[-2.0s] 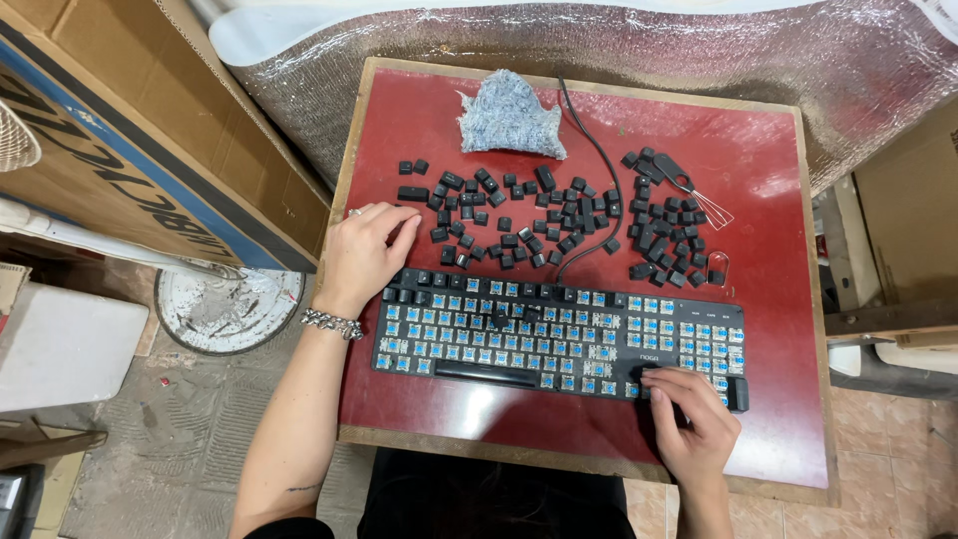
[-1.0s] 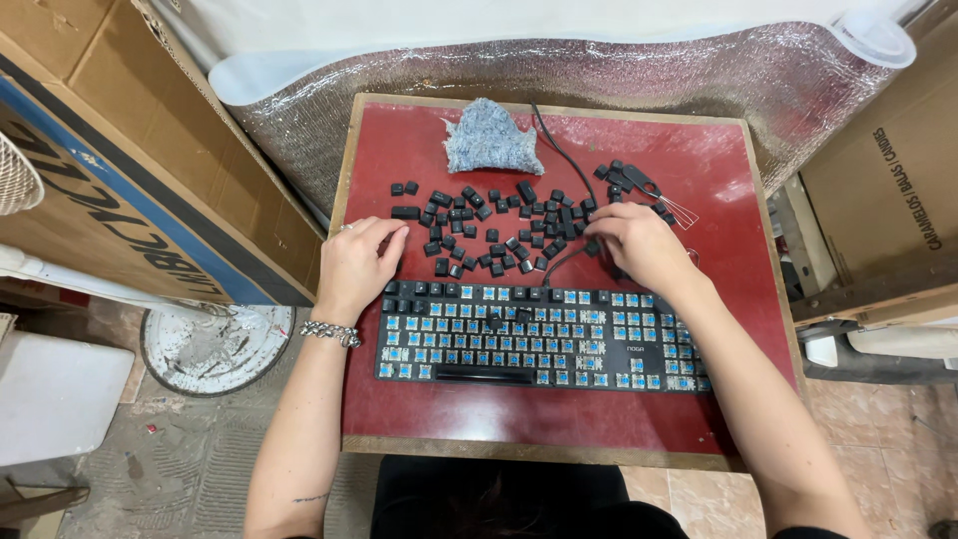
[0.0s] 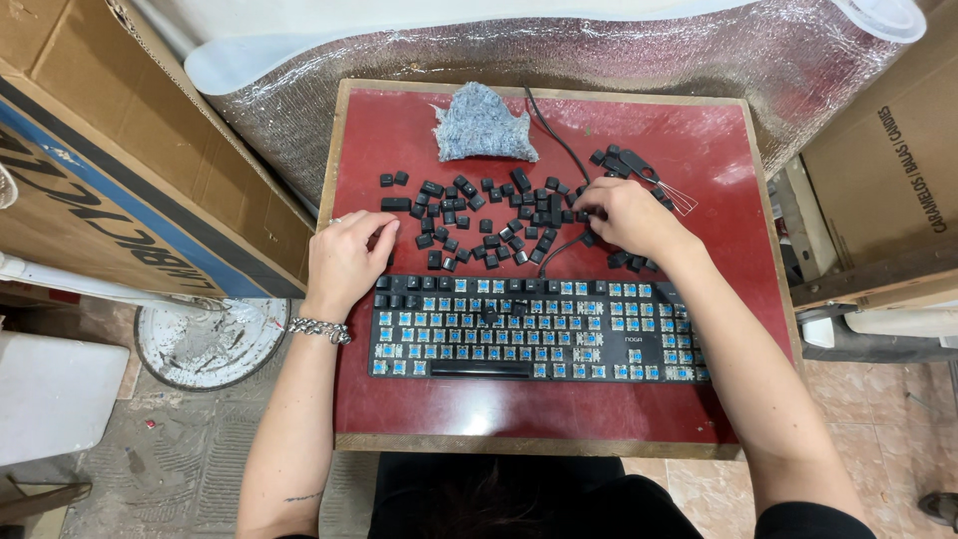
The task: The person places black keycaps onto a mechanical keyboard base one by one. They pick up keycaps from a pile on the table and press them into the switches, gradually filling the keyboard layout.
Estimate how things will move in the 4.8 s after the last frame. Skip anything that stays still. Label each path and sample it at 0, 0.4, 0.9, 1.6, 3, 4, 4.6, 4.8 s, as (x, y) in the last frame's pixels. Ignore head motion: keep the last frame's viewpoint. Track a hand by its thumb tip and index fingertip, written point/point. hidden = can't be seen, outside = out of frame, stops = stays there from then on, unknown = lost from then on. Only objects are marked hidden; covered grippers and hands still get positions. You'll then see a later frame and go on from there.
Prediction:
black square keycap: (581, 214) (577, 216) (585, 287) stops
black square keycap: (611, 179) (611, 179) (611, 179) (611, 179) (611, 179) (604, 173) (501, 248) (462, 281)
right hand: (588, 219)/(579, 210) (582, 227)/(577, 214) (590, 297)/(584, 280) (585, 296)/(582, 284) (589, 285)/(584, 267) (607, 184)/(609, 178) (506, 256)/(494, 246) (475, 287)/(465, 275)

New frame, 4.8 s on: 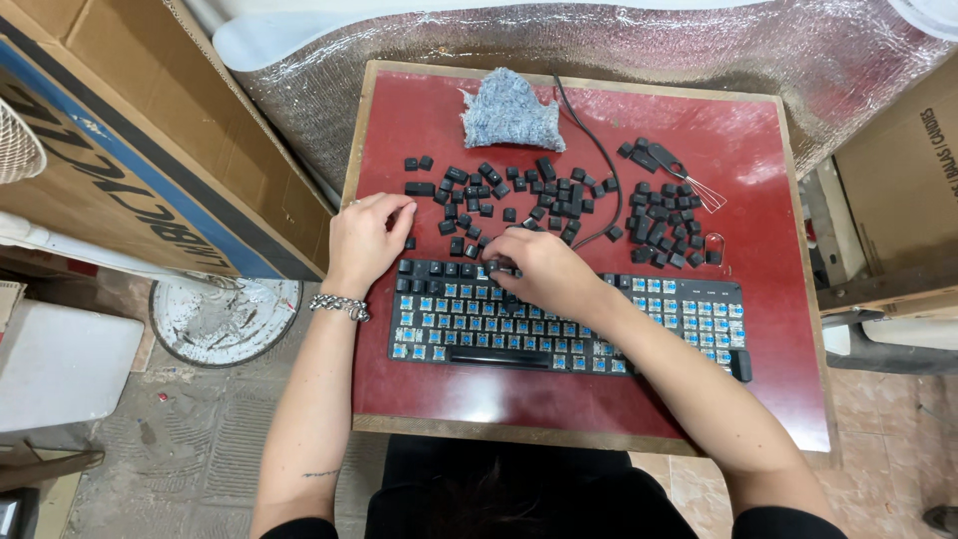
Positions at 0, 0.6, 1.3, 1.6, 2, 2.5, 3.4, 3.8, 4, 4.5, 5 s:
black square keycap: (494, 177) (494, 177) (494, 177) (494, 177) (494, 177) (494, 177) (489, 177) (495, 181) (500, 202) (503, 275) (503, 276)
right hand: (498, 274)/(489, 262) (487, 277)/(478, 264) (487, 279)/(484, 273) (487, 278)/(483, 271) (541, 268)/(529, 262) (613, 241)/(603, 233) (509, 174)/(497, 180) (505, 193)/(502, 183) (513, 208)/(508, 194) (513, 281)/(502, 270) (511, 282)/(506, 273)

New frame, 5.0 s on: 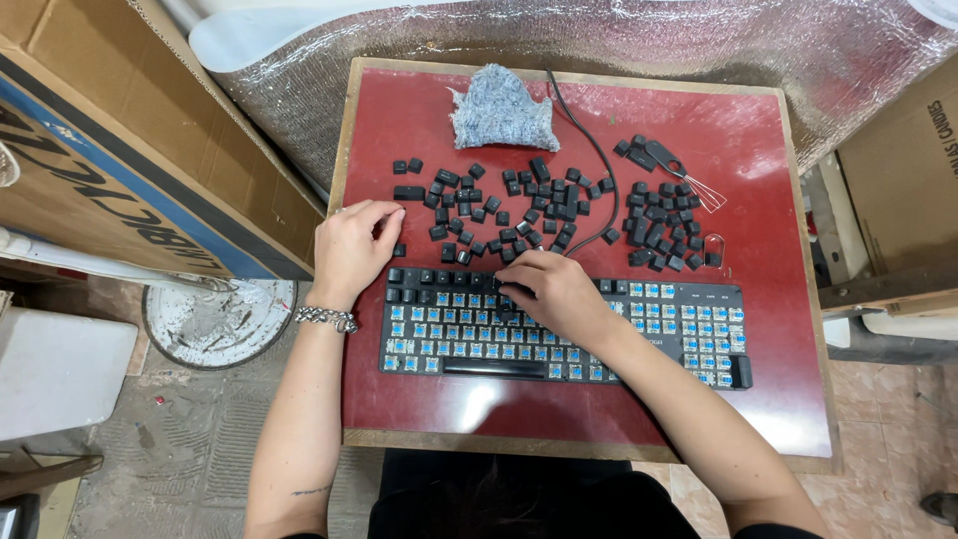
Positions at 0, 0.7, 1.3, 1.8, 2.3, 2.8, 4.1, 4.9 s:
left hand: (399, 212)/(401, 213) (400, 215)/(401, 215) (403, 215)/(404, 216) (399, 214)/(399, 216) (398, 213)/(399, 215) (397, 213)/(399, 215) (376, 201)/(389, 194) (386, 206)/(398, 198)
right hand: (506, 287)/(500, 278) (505, 287)/(495, 280) (503, 284)/(496, 279) (505, 289)/(498, 267) (507, 289)/(499, 272) (607, 279)/(599, 272) (585, 302)/(581, 298) (637, 249)/(628, 216)

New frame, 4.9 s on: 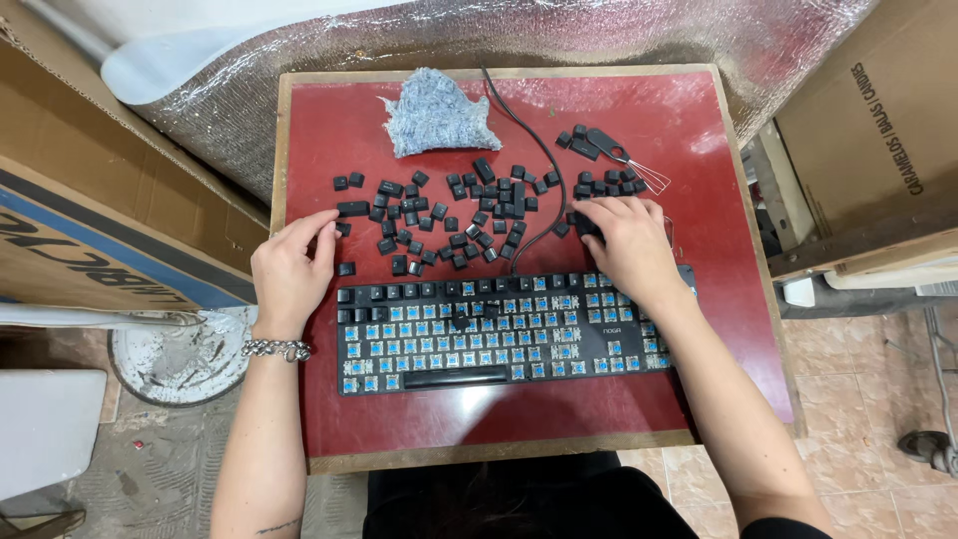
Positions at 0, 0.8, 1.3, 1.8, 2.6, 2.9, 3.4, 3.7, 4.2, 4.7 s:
long black keycap: (584, 223) (702, 314) stops
right hand: (590, 239)/(577, 207) (704, 334)/(703, 306) (704, 331)/(695, 317) (703, 324)/(696, 319) (631, 243)/(624, 234) (598, 244)/(595, 226) (581, 234)/(582, 224) (586, 226)/(580, 221) (609, 247)/(599, 228) (601, 250)/(597, 234)

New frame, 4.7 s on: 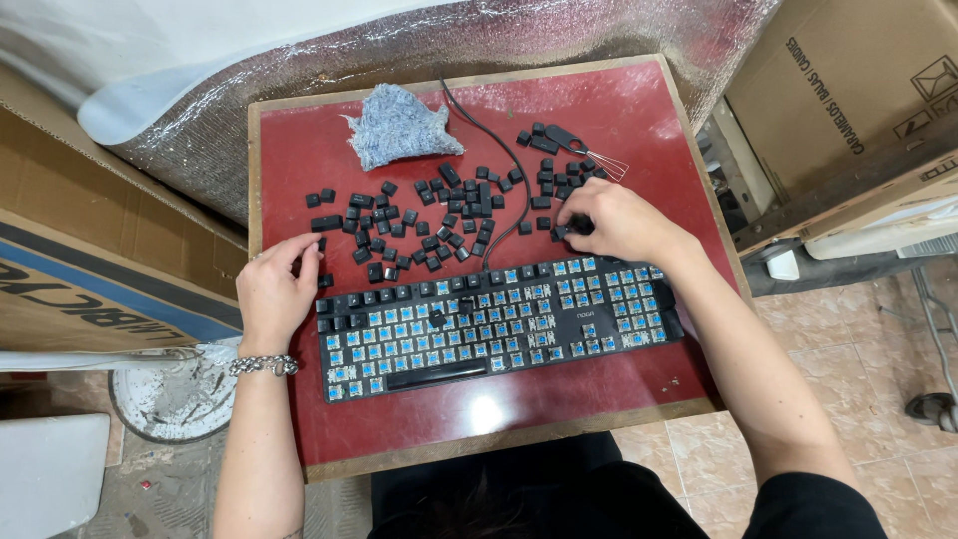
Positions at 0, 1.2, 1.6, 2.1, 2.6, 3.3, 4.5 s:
black square keycap: (561, 232) (532, 245) (523, 248) (511, 275) stops
left hand: (310, 247)/(320, 238) (311, 248)/(319, 239) (312, 248)/(319, 239) (310, 247)/(319, 238) (312, 249)/(320, 240) (311, 249)/(319, 240) (277, 237)/(276, 222)
right hand: (569, 241)/(564, 226) (539, 248)/(536, 241) (531, 256)/(523, 243) (517, 279)/(505, 269) (518, 279)/(507, 266) (517, 281)/(509, 272) (454, 260)/(444, 251)

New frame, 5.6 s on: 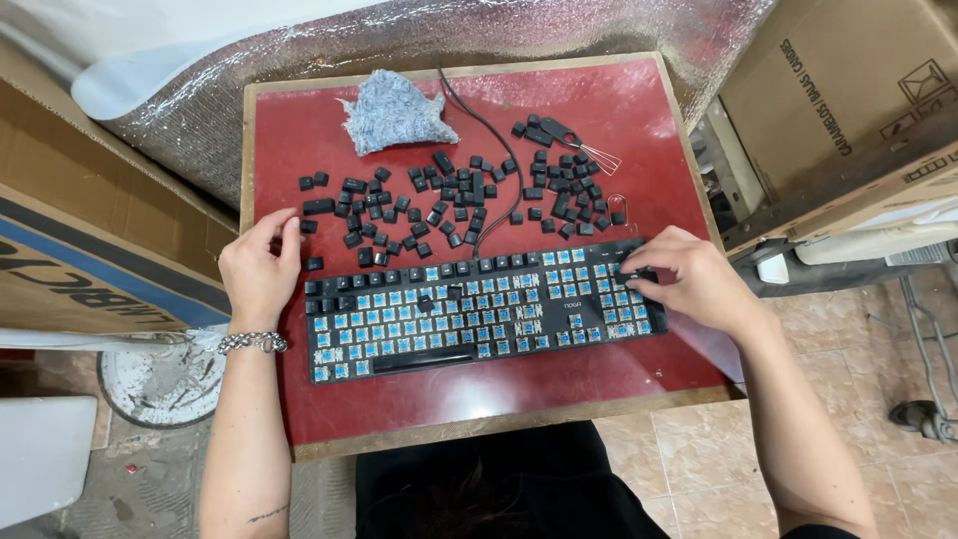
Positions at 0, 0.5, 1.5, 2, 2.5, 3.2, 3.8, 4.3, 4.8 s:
black square keycap: (618, 219) (618, 219) (618, 219) (618, 219) (612, 212) (603, 204) (602, 211) (598, 218) (597, 223)
right hand: (633, 282)/(620, 269) (630, 288)/(624, 281) (625, 287)/(617, 286) (635, 290)/(620, 289) (616, 236)/(610, 232) (602, 209)/(602, 200) (611, 225)/(606, 207) (605, 227)/(597, 213) (606, 234)/(598, 214)

